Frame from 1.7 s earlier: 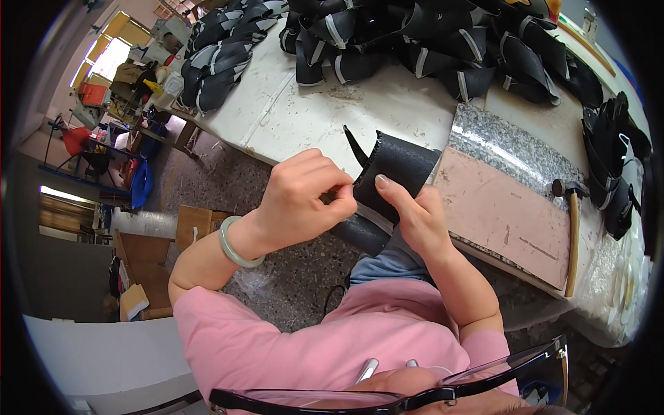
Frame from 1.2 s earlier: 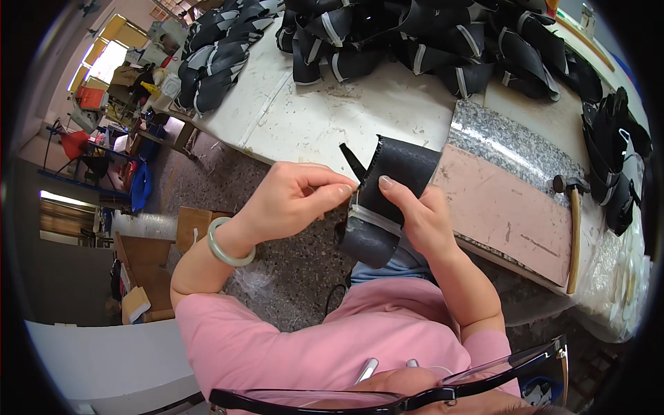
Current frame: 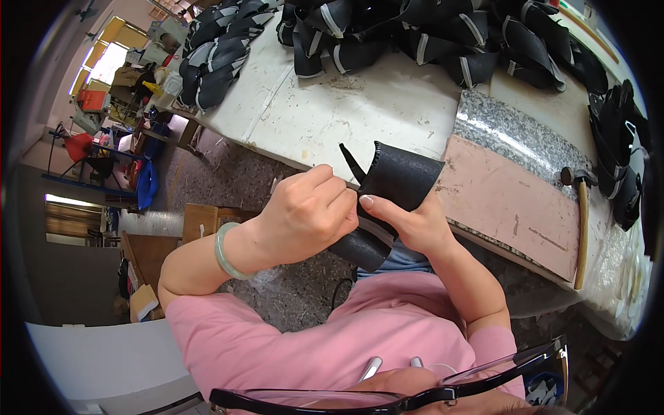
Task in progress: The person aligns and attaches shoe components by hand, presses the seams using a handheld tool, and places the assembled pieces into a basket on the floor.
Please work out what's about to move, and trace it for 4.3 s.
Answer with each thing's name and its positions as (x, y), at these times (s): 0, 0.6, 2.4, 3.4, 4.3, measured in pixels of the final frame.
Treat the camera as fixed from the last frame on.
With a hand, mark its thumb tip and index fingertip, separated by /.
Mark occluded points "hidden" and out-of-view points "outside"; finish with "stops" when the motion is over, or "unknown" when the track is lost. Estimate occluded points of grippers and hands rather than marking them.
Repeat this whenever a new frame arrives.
black shoe upper with grey seam tape: (388, 199) (387, 201) (386, 219) (385, 219) (380, 232)
left hand: (340, 203)/(345, 200) (345, 195)/(350, 195) (358, 199)/(364, 200) (358, 195)/(360, 199) (359, 212)/(362, 205)
right hand: (370, 201)/(369, 190) (372, 202)/(372, 186) (383, 200)/(378, 198) (380, 200)/(374, 198) (398, 243)/(399, 219)

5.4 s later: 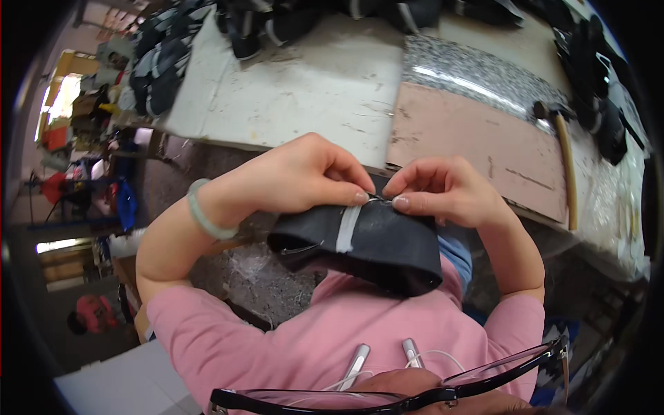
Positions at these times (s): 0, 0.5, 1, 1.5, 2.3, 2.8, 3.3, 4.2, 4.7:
black shoe upper with grey seam tape: (361, 241) (466, 196) (474, 191) (471, 194) (480, 199) (478, 200) (475, 195) (469, 197) (467, 197)
wooden-handled hammer: (565, 150) (565, 150) (563, 133) (524, 192) (519, 186) (519, 193) (522, 190) (514, 191) (520, 186)
left hand: (361, 201)/(366, 194) (465, 166)/(471, 163) (466, 169)/(473, 166) (465, 170)/(473, 168) (448, 182)/(463, 172) (451, 177)/(462, 169) (443, 178)/(458, 169) (435, 182)/(448, 169) (431, 187)/(442, 170)
right hand: (401, 205)/(391, 195) (498, 172)/(505, 165) (551, 140)/(558, 131) (513, 207)/(507, 161) (512, 196)/(509, 145) (509, 201)/(502, 154) (505, 195)/(501, 155) (503, 195)/(496, 151) (498, 190)/(490, 143)

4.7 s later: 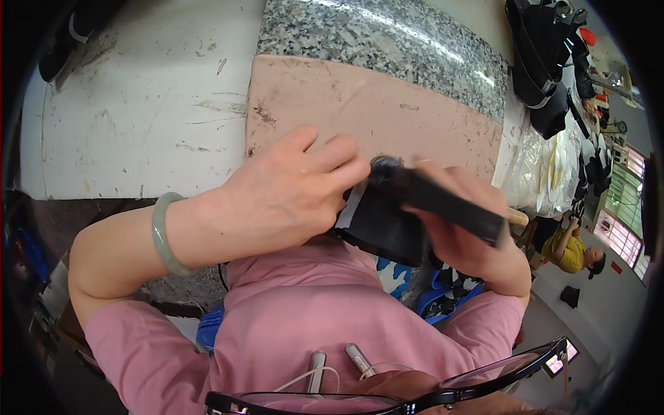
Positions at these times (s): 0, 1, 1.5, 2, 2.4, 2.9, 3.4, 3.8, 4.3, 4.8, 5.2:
black shoe upper with grey seam tape: (373, 220) (357, 216) (356, 221) (368, 230) (378, 279) (519, 128) (594, 74) (591, 64) hidden (564, 59) (543, 15)
wooden-handled hammer: (446, 202) (436, 176) (447, 132) (471, 130) stops
left hand: (320, 207)/(334, 184) (320, 186)/(327, 156) (321, 189)/(333, 161) (337, 213)/(360, 200) (373, 221)/(448, 231) (359, 49)/outside (320, 18)/(319, 4) (314, 24)/(312, 13) (311, 23)/(311, 13) (314, 24)/(313, 15) (308, 26)/(308, 16)
right hand: (416, 211)/(414, 159) (403, 188)/(391, 147) (424, 158)/(429, 147) (420, 172)/(414, 167) (443, 241)/(434, 221) (603, 128)/(614, 97) (583, 60)/(586, 66) (588, 69)/(591, 74) unknown

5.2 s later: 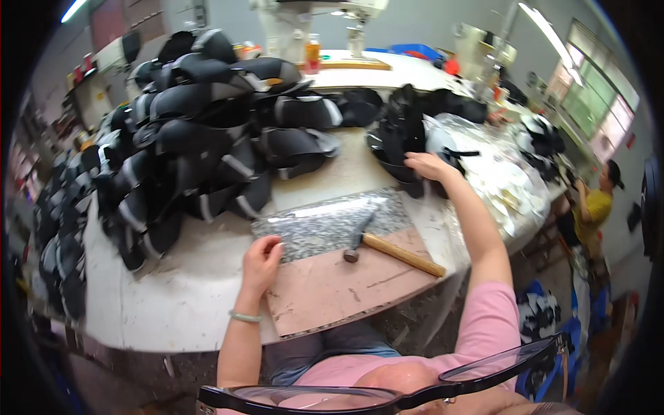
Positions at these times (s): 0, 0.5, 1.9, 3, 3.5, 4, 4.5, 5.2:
black shoe upper with grey seam tape: (400, 127) (410, 142) stops
black shoe upper with grey seam tape: hidden hidden (102, 158) (258, 306) (257, 316) (251, 326) (256, 324) (266, 320)
left hand: (284, 245)/(282, 239) (201, 218)/(189, 205) (117, 182)/(118, 176) (284, 347)/(277, 324) (262, 323)/(255, 311) (271, 324)/(255, 314) (281, 321)/(270, 310) (292, 321)/(288, 311)
right hand: (414, 164)/(412, 157) (394, 254)/(393, 236) (396, 253)/(393, 238) (292, 329)/(284, 315) (297, 342)/(281, 315) (291, 333)/(286, 319) (300, 317)/(299, 311) (303, 312)/(300, 308)

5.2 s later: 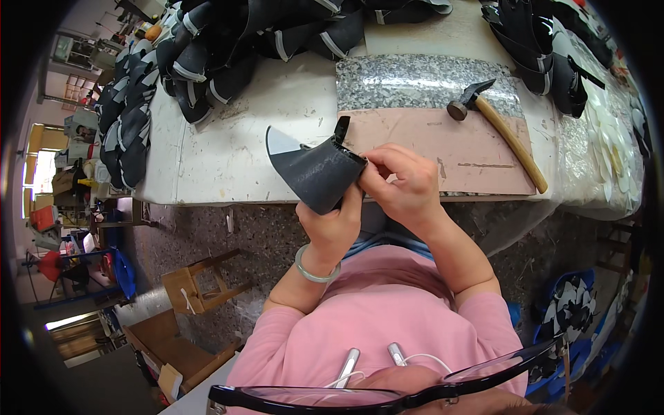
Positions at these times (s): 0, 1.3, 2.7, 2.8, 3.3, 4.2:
black shoe upper with grey seam tape: (320, 169) (335, 172) (332, 177) (329, 176) (330, 178) (338, 180)
left hand: (353, 175)/(350, 161) (357, 187)/(359, 170) (357, 190)/(358, 177) (355, 188)/(355, 175) (357, 195)/(356, 181) (349, 178)/(359, 170)
right hand: (369, 167)/(366, 162) (380, 191)/(373, 188) (366, 200)/(369, 199) (368, 198)/(372, 198) (369, 199)/(365, 192) (373, 179)/(370, 179)

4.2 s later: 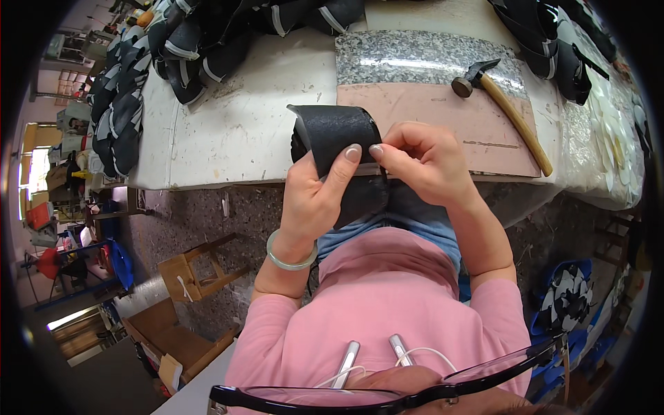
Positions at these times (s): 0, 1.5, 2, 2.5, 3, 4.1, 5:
wooden-handled hammer: (506, 107) (506, 107) (506, 107) (506, 107) (499, 95) (423, 141) (393, 128)
black shoe upper with grey seam tape: (339, 154) (335, 147) (364, 131) (476, 54) (441, 97) (420, 107) (400, 94)
left hand: (352, 151)/(361, 144) (350, 150)/(348, 136) (377, 152)/(362, 116) (420, 95)/(433, 90) (426, 124)/(416, 112) (402, 148)/(403, 142) (387, 148)/(392, 144)
right hand: (377, 153)/(373, 154) (384, 168)/(379, 175) (411, 146)/(394, 154) (461, 126)/(448, 122) (500, 108)/(509, 89) (421, 138)/(429, 137) (403, 128)/(411, 128)

